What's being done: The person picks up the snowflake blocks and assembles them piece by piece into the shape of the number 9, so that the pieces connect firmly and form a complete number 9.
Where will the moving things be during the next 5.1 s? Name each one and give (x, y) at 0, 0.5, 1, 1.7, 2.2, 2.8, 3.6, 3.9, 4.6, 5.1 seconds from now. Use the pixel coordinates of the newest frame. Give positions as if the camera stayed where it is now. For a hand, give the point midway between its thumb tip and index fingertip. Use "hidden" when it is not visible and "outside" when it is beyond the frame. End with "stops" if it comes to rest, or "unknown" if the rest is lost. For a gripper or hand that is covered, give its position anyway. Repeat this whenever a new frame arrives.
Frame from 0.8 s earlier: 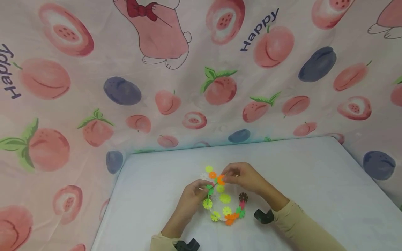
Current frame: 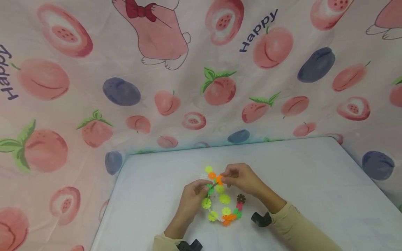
orange snowflake block: (219, 179) (219, 181) (218, 182) (221, 183) (215, 184) stops
yellow snowflake block: (227, 172) (227, 172) (227, 172) (227, 172) (227, 172) (229, 172) (231, 178) (230, 178) (223, 180) (220, 179)
right hand: (222, 181) (223, 182) (222, 182) (224, 179) (230, 172) (231, 171) (235, 177) (233, 177) (227, 180) (225, 181)

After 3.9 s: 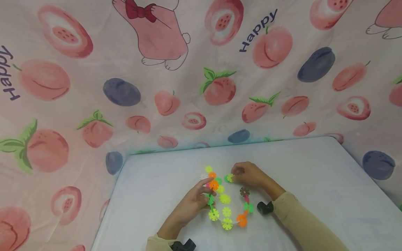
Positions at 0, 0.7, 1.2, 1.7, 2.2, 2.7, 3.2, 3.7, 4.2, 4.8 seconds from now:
multicolored snowflake block assembly: (229, 207) (229, 205) (228, 205) (225, 206) (225, 206) (224, 205) (220, 199) (219, 199) (218, 204) (218, 207)
orange snowflake block: (214, 185) (213, 184) (214, 184) (212, 185) (212, 185) (212, 184) (205, 179) (204, 179) (206, 184) (208, 186)
yellow snowflake block: (231, 178) (223, 180) (220, 179) (219, 183) (218, 183) (218, 181) (211, 177) (211, 175) (212, 180) (213, 182)
left hand: (212, 189) (212, 187) (214, 184) (211, 186) (211, 186) (211, 184) (204, 181) (204, 181) (206, 185) (206, 186)
right hand: (234, 177) (227, 180) (225, 181) (223, 185) (223, 186) (222, 182) (232, 176) (230, 179) (228, 182) (231, 180)

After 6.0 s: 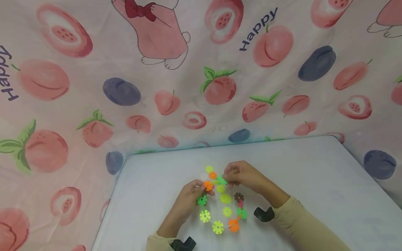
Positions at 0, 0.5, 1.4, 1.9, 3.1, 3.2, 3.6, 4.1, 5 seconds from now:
multicolored snowflake block assembly: (222, 207) (223, 207) (220, 206) (219, 204) (217, 201) (216, 201) (214, 199) (217, 197) (218, 206)
orange snowflake block: (209, 185) (209, 185) (210, 185) (209, 184) (200, 182) (203, 186) (202, 185) (199, 184) (203, 193)
yellow snowflake block: (215, 182) (215, 182) (215, 182) (214, 182) (209, 180) (208, 180) (206, 180) (200, 178) (205, 187)
green snowflake block: (222, 180) (222, 180) (222, 181) (220, 183) (215, 180) (215, 180) (212, 178) (205, 173) (210, 183)
left hand: (208, 187) (208, 187) (209, 186) (210, 185) (210, 181) (208, 180) (206, 179) (201, 177) (205, 182)
right hand: (225, 178) (225, 178) (224, 179) (224, 180) (224, 177) (225, 177) (230, 182) (227, 195) (234, 184)

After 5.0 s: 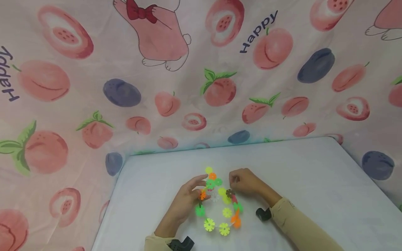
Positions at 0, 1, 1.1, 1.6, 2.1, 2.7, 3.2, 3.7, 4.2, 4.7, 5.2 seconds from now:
yellow snowflake block: (227, 198) (226, 195) (226, 195) (227, 183) (221, 180) (217, 180) (219, 184) (219, 186) (219, 182) (216, 180) (212, 179)
right hand: (234, 185) (227, 194) (228, 194) (229, 182) (224, 180) (222, 183) (222, 185) (221, 187) (225, 181) (226, 183) (227, 180)

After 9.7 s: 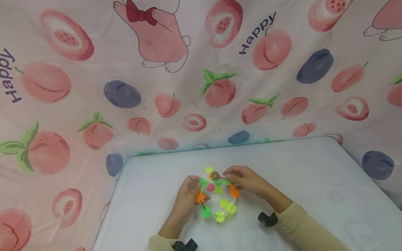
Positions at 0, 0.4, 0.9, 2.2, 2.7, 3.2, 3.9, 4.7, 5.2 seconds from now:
multicolored snowflake block assembly: (217, 197) (218, 194) (218, 189) (202, 176) (202, 176) (197, 176) (190, 174) stops
orange snowflake block: (200, 198) (201, 198) (203, 195) (195, 188) (195, 183) (199, 184) (201, 182) (206, 183) (204, 182)
yellow snowflake block: (202, 190) (202, 189) (202, 188) (191, 182) (192, 178) (193, 178) (195, 178) stops
green snowflake block: (204, 182) (204, 182) (203, 179) (187, 175) (188, 173) (188, 174) (189, 178) stops
yellow snowflake block: (209, 178) (208, 176) (207, 173) (188, 168) (189, 167) (187, 169) (183, 173) stops
yellow snowflake block: (224, 203) (224, 203) (224, 203) (224, 203) (225, 200) (224, 195) (216, 184) (210, 178) (209, 179)
left hand: (203, 181) (204, 183) (207, 182) (195, 176) (200, 178) (202, 177) stops
right hand: (225, 176) (228, 175) (227, 168) (225, 200) (226, 199) (226, 194) (217, 184) (213, 183) (210, 181)

